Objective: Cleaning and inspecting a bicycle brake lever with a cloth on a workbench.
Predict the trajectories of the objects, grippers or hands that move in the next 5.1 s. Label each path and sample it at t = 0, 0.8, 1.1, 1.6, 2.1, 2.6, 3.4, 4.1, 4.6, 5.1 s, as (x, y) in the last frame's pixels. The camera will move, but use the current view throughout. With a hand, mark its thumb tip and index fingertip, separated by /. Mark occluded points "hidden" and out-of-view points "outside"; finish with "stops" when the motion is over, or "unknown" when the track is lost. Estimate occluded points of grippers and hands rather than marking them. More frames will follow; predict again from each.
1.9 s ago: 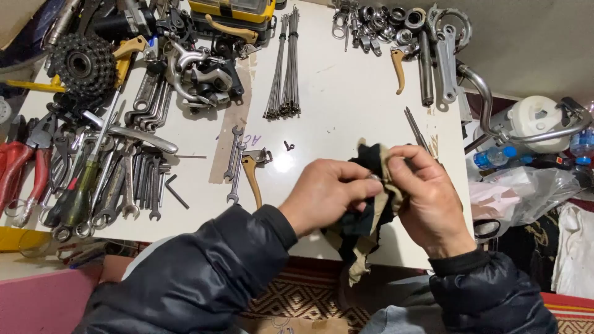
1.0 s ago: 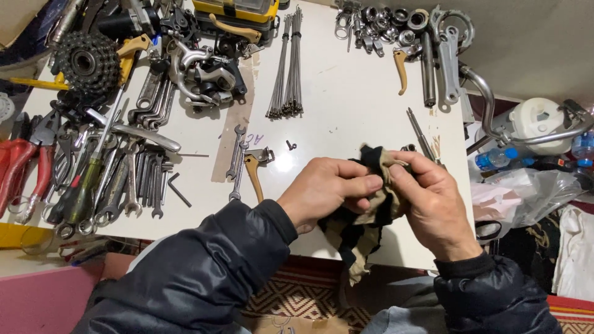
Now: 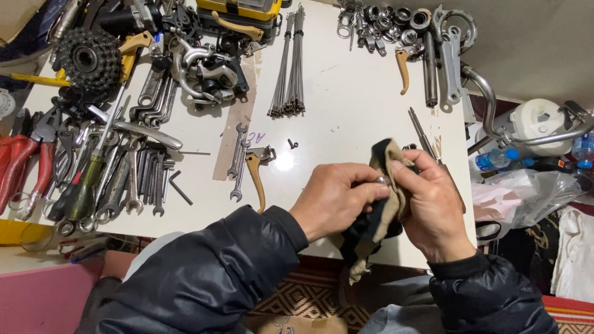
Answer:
small metal brake lever clamp: (381, 180) (381, 164) (382, 173) (372, 163) (379, 171) (382, 173) (388, 176) (382, 183) (378, 177) hidden
left hand: (383, 189)/(384, 183) (375, 162)/(380, 170) (378, 172)/(381, 180) (376, 169)/(380, 170) (378, 177)/(382, 176) (379, 182)/(385, 179) (380, 184)/(389, 181) (377, 183)/(385, 186) (374, 179)/(381, 179) (375, 177)/(386, 170)
right hand: (394, 162)/(392, 155) (410, 154)/(406, 144) (398, 161)/(397, 152) (395, 163)/(395, 152) (395, 165)/(393, 155) (403, 156)/(403, 148) (411, 149)/(406, 149) (393, 172)/(392, 164) (389, 165)/(390, 156) (395, 162)/(400, 154)

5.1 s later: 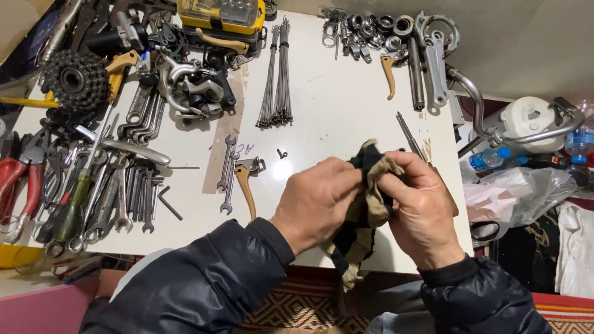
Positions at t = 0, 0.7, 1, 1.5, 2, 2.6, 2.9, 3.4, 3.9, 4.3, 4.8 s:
black and tan striped cloth: (365, 204) (367, 202) (362, 208) (367, 200) (363, 202) (371, 199) (361, 203) (377, 193) (376, 206) (367, 204) (371, 198)
small metal brake lever clamp: hidden hidden hidden (367, 164) (359, 167) (368, 174) (361, 170) (375, 175) (381, 180) (362, 171) (366, 173)
left hand: (360, 185)/(370, 176) (361, 181)/(365, 180) (361, 188)/(360, 191) (359, 180)/(365, 172) (356, 167)/(364, 171) (358, 171)/(366, 176) (357, 172)/(365, 172) (356, 180)/(378, 180) (361, 187)/(382, 185) (359, 173)/(368, 179) (359, 172)/(369, 181)
right hand: (379, 169)/(383, 160) (384, 169)/(381, 157) (371, 179)/(365, 165) (386, 165)/(384, 151) (378, 170)/(374, 157) (383, 161)/(381, 146) (374, 170)/(371, 164) (396, 156)/(392, 154) (385, 167)/(383, 160) (378, 173)/(379, 170) (385, 172)/(390, 169)

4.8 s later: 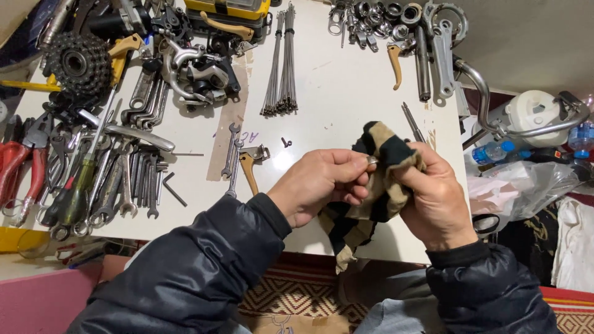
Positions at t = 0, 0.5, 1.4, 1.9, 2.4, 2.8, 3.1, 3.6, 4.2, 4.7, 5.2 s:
black and tan striped cloth: (377, 187) (379, 198) (389, 177) (386, 182) (387, 187) (380, 193) (383, 201) (376, 171) (391, 170) (400, 191) (401, 184)
small metal brake lever clamp: (372, 162) (382, 177) (381, 167) (379, 162) (368, 158) hidden hidden hidden hidden hidden hidden
left hand: (366, 162)/(375, 171) (374, 175)/(380, 177) (369, 170)/(377, 169) (368, 164)/(377, 168) (357, 161)/(365, 167) (357, 186)/(368, 188) (371, 184)/(376, 183) (361, 174)/(373, 175) (379, 176)/(384, 177) (389, 189)/(395, 189) (383, 187)/(389, 191)
right hand: (392, 162)/(397, 158) (384, 161)/(385, 154) (423, 148)/(409, 126) (436, 156)/(433, 124) (418, 170)/(410, 156) (385, 184)/(384, 161) (392, 163)/(396, 151) (374, 171)/(384, 148) (398, 179)/(400, 142) (416, 148)/(407, 141) (395, 165)/(409, 153)

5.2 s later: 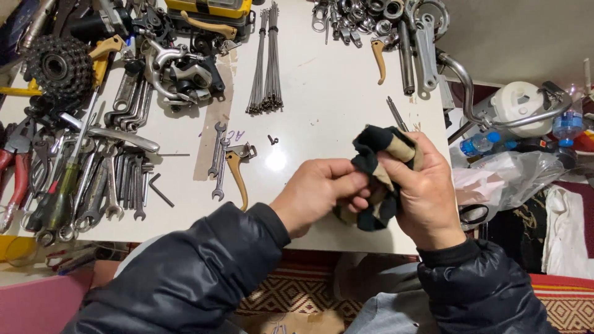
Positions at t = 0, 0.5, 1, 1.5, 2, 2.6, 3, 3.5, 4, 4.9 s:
black and tan striped cloth: (381, 174) (373, 149) (382, 158) (370, 165) (368, 167) (380, 152) (368, 163) (369, 168) (374, 167) (375, 171)
left hand: (365, 179)/(371, 183) (350, 157)/(364, 153) (361, 166)/(370, 174) (354, 163)/(355, 182) (346, 154)/(354, 174) (353, 166)/(362, 165) (356, 178)/(358, 182) (357, 175)/(361, 175) (361, 165)/(369, 167) (362, 180)/(361, 187)
right hand: (374, 156)/(388, 145) (387, 140)/(378, 112) (389, 135)/(380, 124) (371, 150)/(382, 149) (362, 151)/(373, 142) (398, 122)/(391, 110) (361, 156)/(375, 139) (366, 156)/(377, 140) (372, 145)/(375, 127) (375, 154)/(375, 137)

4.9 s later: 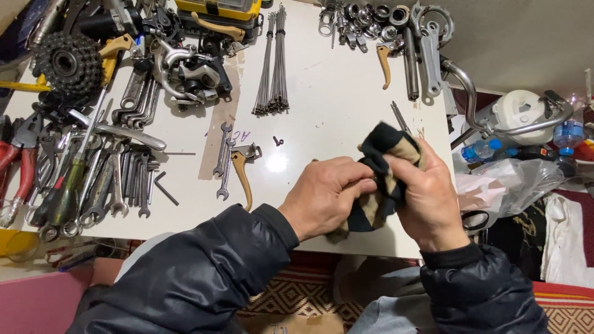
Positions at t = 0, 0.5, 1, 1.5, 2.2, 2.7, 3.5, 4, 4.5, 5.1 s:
black and tan striped cloth: (382, 174) (376, 170) (386, 162) (381, 181) (378, 163) (394, 157) (382, 163) (370, 166) (387, 154) (377, 167)
small metal brake lever clamp: hidden hidden (367, 159) hidden hidden hidden hidden hidden (342, 156) hidden
left hand: (371, 183)/(369, 190) (360, 177)/(364, 185) (366, 160)/(370, 170) (374, 187)/(374, 192) (359, 164)/(364, 161) (353, 157)/(362, 161) (351, 148)/(356, 150) (344, 137)/(356, 149) (339, 131)/(351, 149) (361, 170)/(368, 169)
right hand: (383, 157)/(383, 141) (376, 167)/(380, 150) (400, 144)/(391, 123) (385, 149)/(381, 131) (375, 153)/(384, 142) (383, 146)/(394, 128) (378, 156)/(384, 139) (367, 161)/(377, 144) (399, 140)/(397, 122) (374, 161)/(373, 139)

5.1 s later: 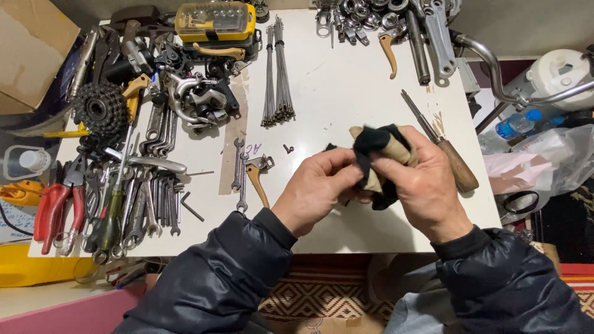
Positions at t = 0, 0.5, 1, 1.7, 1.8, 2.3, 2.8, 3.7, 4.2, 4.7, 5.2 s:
black and tan striped cloth: (377, 165) (377, 163) (380, 173) (381, 175) (382, 172) (391, 166) (393, 162) (381, 194) (381, 193) (382, 166) (381, 183)
small metal brake lever clamp: hidden hidden (361, 152) (363, 161) (363, 152) (360, 150) (362, 155) (373, 187) (372, 185) (363, 159) hidden
left hand: (361, 170)/(369, 168) (355, 167)/(365, 168) (359, 168)/(364, 156) (360, 169)/(368, 170) (357, 163)/(367, 164) (357, 160)/(365, 157) (356, 164)/(363, 163) (370, 190)/(355, 206) (370, 187)/(370, 198) (360, 167)/(361, 168) (373, 175)/(374, 178)
right hand: (372, 159)/(369, 137) (365, 167)/(362, 139) (377, 153)/(383, 149) (378, 150)/(367, 136) (386, 142)/(379, 131) (417, 124)/(404, 114) (436, 123)/(423, 123) (392, 186)/(373, 176) (389, 184)/(377, 179) (400, 149)/(394, 129) (385, 148)/(387, 145)

